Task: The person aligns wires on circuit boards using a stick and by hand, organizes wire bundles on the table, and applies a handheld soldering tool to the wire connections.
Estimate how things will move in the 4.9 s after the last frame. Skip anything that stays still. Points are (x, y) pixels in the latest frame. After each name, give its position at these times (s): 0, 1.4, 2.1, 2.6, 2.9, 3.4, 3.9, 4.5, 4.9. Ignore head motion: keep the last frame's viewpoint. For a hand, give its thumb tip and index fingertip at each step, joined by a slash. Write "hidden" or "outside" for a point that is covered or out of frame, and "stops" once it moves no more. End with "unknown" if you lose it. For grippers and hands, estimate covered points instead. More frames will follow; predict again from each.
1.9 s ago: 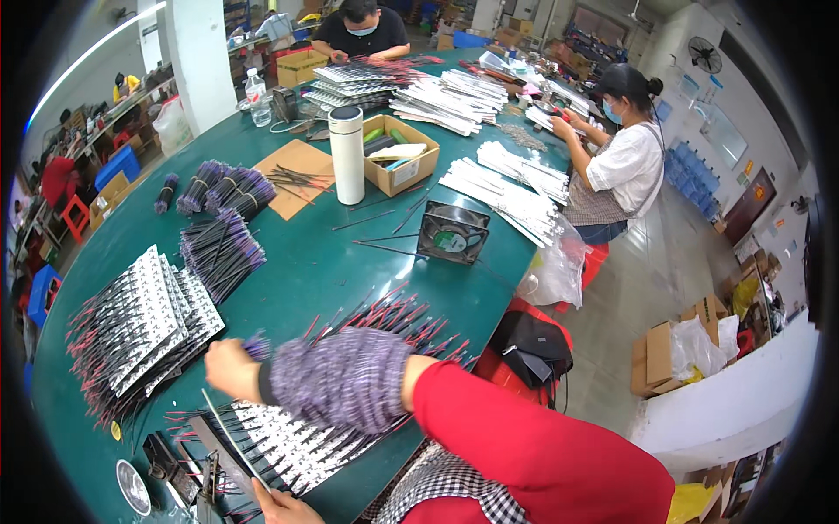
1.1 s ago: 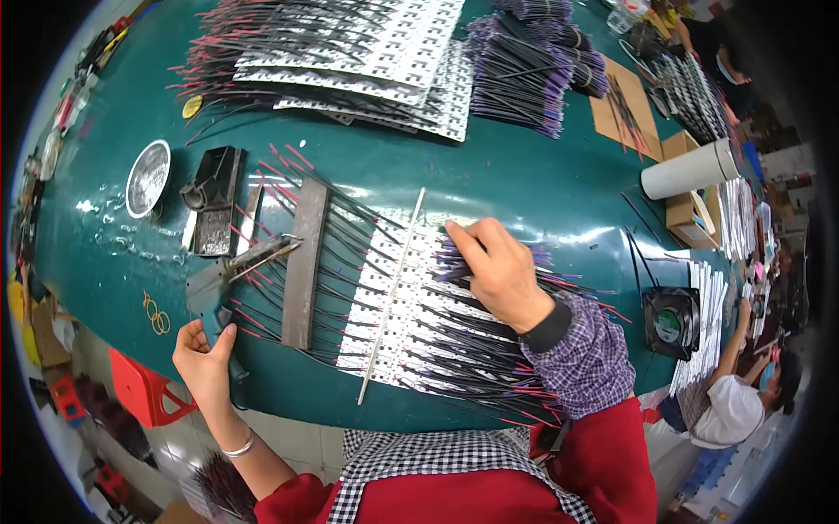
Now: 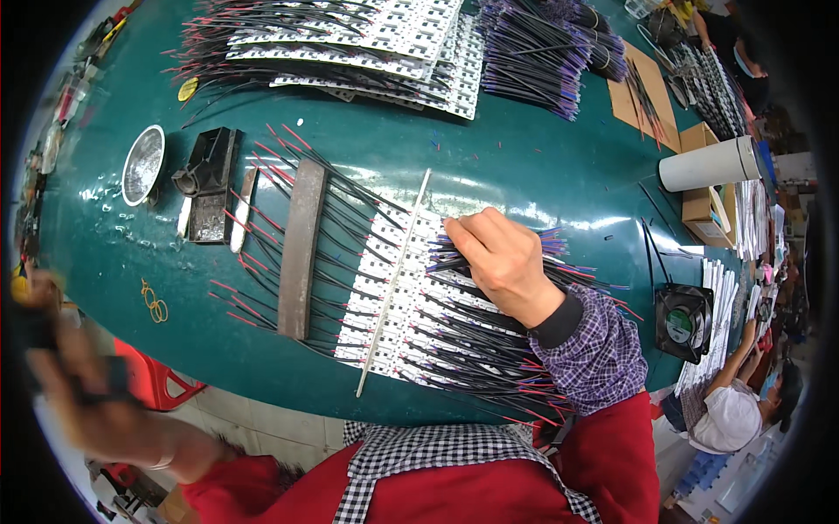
green soldering gun: hidden (359, 292) (363, 288) (364, 290) (351, 295) (361, 292) (329, 304) (340, 308) (347, 309)
bundle of black wires with purple tips: (454, 257) (454, 258) (454, 260) (454, 260) (453, 261) (453, 261) (455, 265) (454, 278) (452, 280)
right hand: (467, 245)/(457, 224) (464, 248)/(460, 232) (464, 249)/(458, 231) (463, 251)/(459, 233) (464, 249)/(460, 234) (464, 250)/(458, 232) (465, 251)/(459, 234) (463, 260)/(451, 235) (461, 262)/(451, 244)

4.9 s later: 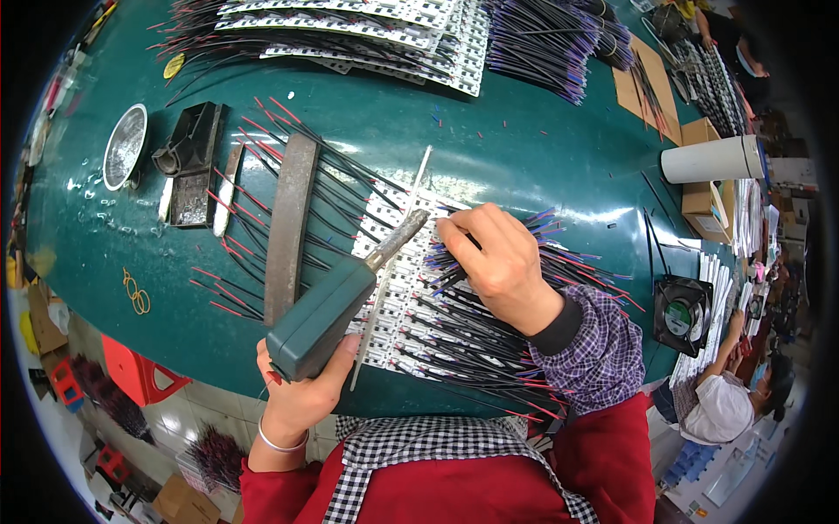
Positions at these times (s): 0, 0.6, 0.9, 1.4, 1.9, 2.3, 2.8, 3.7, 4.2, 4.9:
green soldering gun: (336, 300) (346, 299) (328, 307) (345, 302) (295, 315) (299, 313) (329, 316) (324, 319) (339, 322) (306, 327)
bundle of black wires with purple tips: (450, 266) (448, 266) (448, 267) (447, 268) (449, 270) (453, 277) (443, 281) (442, 283) (442, 286) (438, 289)
left hand: (349, 348)/(333, 307) (354, 341)/(346, 315) (345, 347)/(334, 329) (350, 343)/(345, 317) (327, 358)/(307, 328) (324, 357)/(300, 319) (347, 360)/(332, 327) (344, 358)/(330, 337) (348, 359)/(340, 338) (328, 369)/(306, 332)
right hand: (459, 246)/(449, 227) (459, 249)/(446, 228) (457, 247)/(447, 229) (457, 246)/(447, 229) (458, 249)/(453, 231) (468, 251)/(448, 208) (457, 263)/(446, 241) (453, 265)/(447, 244) (453, 268)/(445, 248) (451, 275)/(447, 256)

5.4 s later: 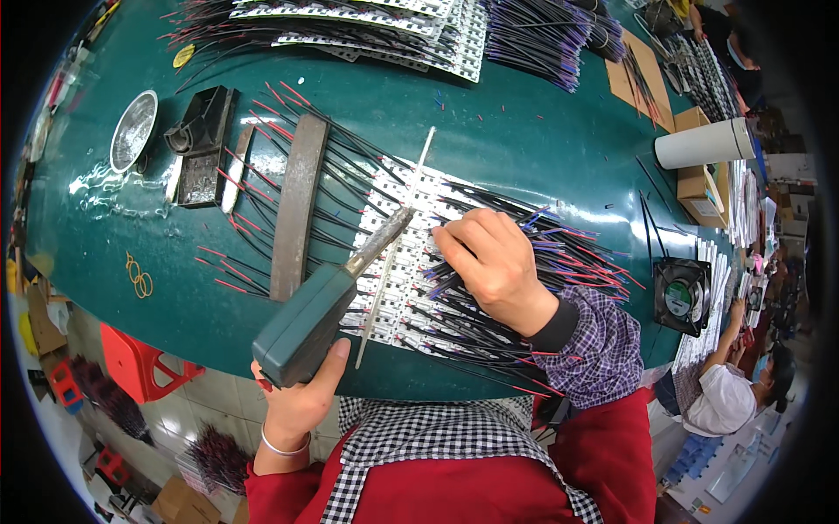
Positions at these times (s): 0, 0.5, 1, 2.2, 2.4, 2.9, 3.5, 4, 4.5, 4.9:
green soldering gun: (319, 307) (339, 312) (340, 311) (312, 324) (278, 327) (234, 331) (313, 333) (337, 327) (339, 325) (321, 332)
bundle of black wires with purple tips: (444, 275) (446, 279) (443, 280) (440, 285) (447, 288) (449, 311) (432, 285) stops
left hand: (341, 348)/(318, 308) (351, 346)/(341, 326) (348, 348)/(340, 327) (338, 362)/(326, 342) (318, 364)/(288, 325) (286, 359)/(247, 321) (334, 368)/(315, 331) (349, 362)/(340, 342) (349, 360)/(338, 345) (342, 370)/(324, 338)
right hand: (454, 255)/(446, 232) (451, 257)/(445, 235) (451, 257)/(446, 236) (447, 263)/(440, 243) (454, 264)/(445, 241) (508, 269)/(474, 198) (451, 273)/(440, 251) stops

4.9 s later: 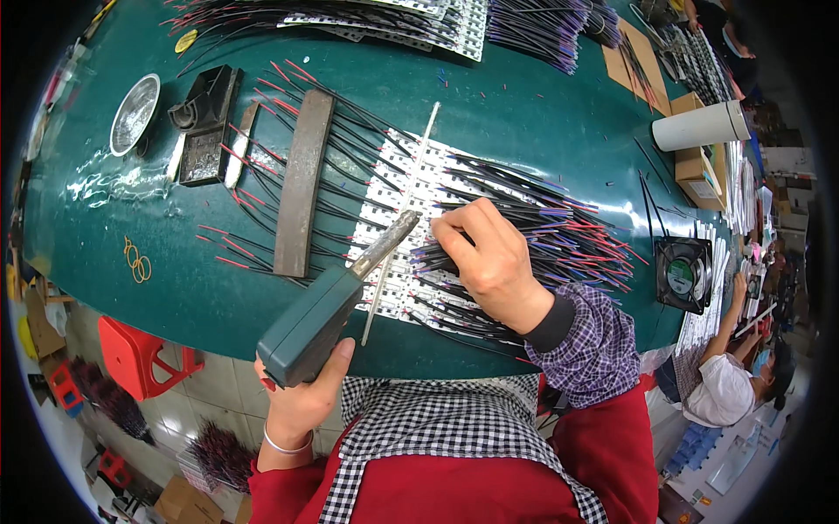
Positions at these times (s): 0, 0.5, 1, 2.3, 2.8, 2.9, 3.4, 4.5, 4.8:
green soldering gun: (325, 309) (347, 305) (308, 319) (336, 322) (335, 323) (321, 331) (339, 329) (299, 337) (319, 340)
bundle of black wires with purple tips: (437, 259) (434, 266) (436, 269) (433, 287) (434, 287) (434, 287) (436, 291) (443, 304) (436, 306)
left hand: (347, 349)/(329, 315) (355, 342)/(345, 329) (336, 358)/(313, 323) (349, 354)/(340, 335) (348, 357)/(338, 341) (342, 363)/(330, 341) (348, 360)/(341, 346) (333, 378)/(303, 333) (342, 375)/(322, 343)
right hand: (452, 249)/(444, 229) (450, 253)/(442, 233) (452, 256)/(443, 233) (451, 266)/(436, 242) (448, 267)/(441, 242) (448, 266)/(440, 243) (448, 266)/(439, 246) (455, 274)/(426, 237) (449, 278)/(429, 253)

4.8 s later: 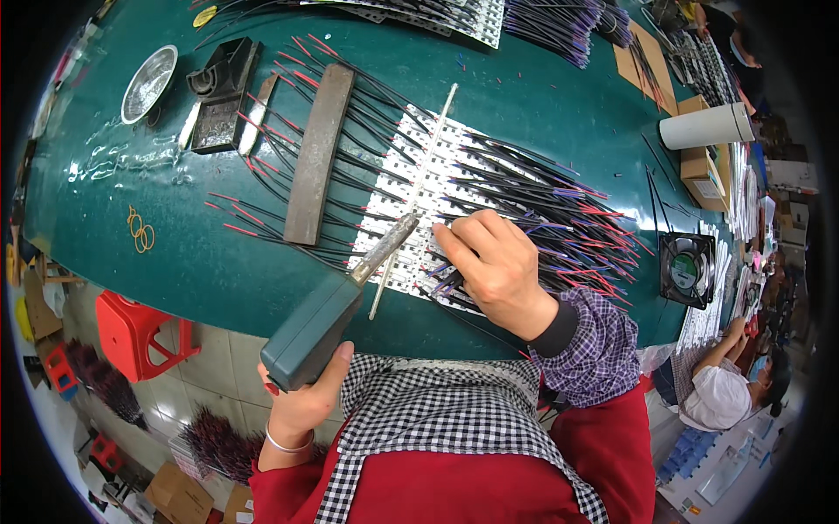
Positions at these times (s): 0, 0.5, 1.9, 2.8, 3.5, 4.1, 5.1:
green soldering gun: (325, 314) (344, 316) (332, 328) (291, 331) (339, 332) (318, 342) (344, 338)
bundle of black wires with purple tips: (448, 280) (449, 281) (445, 288) (446, 288) (443, 291) (439, 294) (436, 298)
left hand: (346, 352)/(328, 317) (354, 349)/(345, 334) (344, 356)/(337, 341) (326, 364)/(303, 325) (348, 359)/(342, 347) (341, 368)/(332, 350) (347, 370)/(339, 357)
right hand: (461, 256)/(443, 228) (455, 256)/(446, 234) (449, 263)/(447, 242) (459, 266)/(440, 238) (455, 272)/(446, 248) (455, 280)/(442, 248) (448, 286)/(443, 265)

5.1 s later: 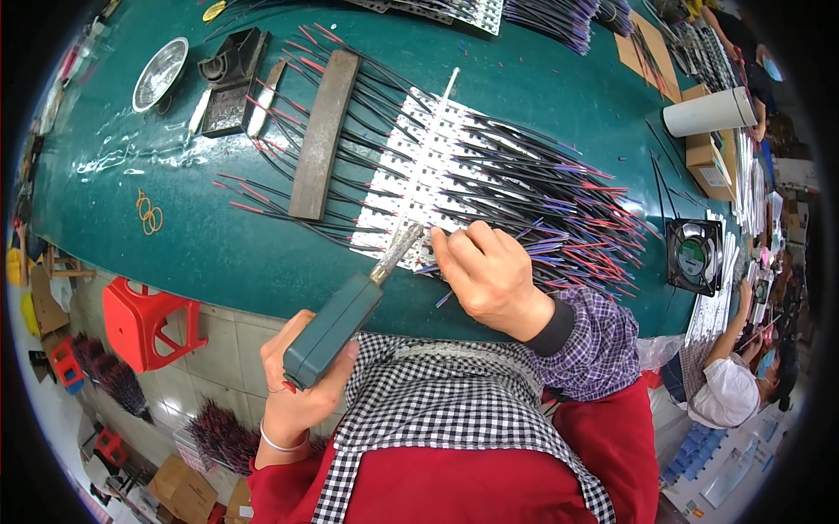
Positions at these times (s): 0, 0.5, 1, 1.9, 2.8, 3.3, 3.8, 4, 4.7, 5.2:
green soldering gun: (346, 316) (314, 321) (303, 321) (342, 334) (333, 344) (335, 345) (345, 339) (323, 347) (291, 350) (319, 351)
bundle of black wires with purple tips: (439, 276) (444, 277) (444, 282) (437, 283) (435, 289) (433, 291) (434, 291) (432, 292) (438, 274) (422, 279)
left hand: (349, 349)/(341, 335) (339, 357)/(315, 315) (335, 354)/(310, 314) (354, 359)/(348, 345) (351, 364)/(339, 344) (353, 371)/(346, 357) (351, 359)/(347, 351) (345, 366)/(334, 351) (328, 372)/(301, 340) (346, 373)/(331, 350)
right hand: (452, 264)/(447, 243) (456, 264)/(439, 233) (461, 265)/(435, 230) (445, 266)/(439, 244) (444, 270)/(436, 248) (443, 274)/(436, 248) (444, 274)/(437, 250) (443, 274)/(436, 250) (452, 268)/(430, 233) (440, 279)/(430, 257)

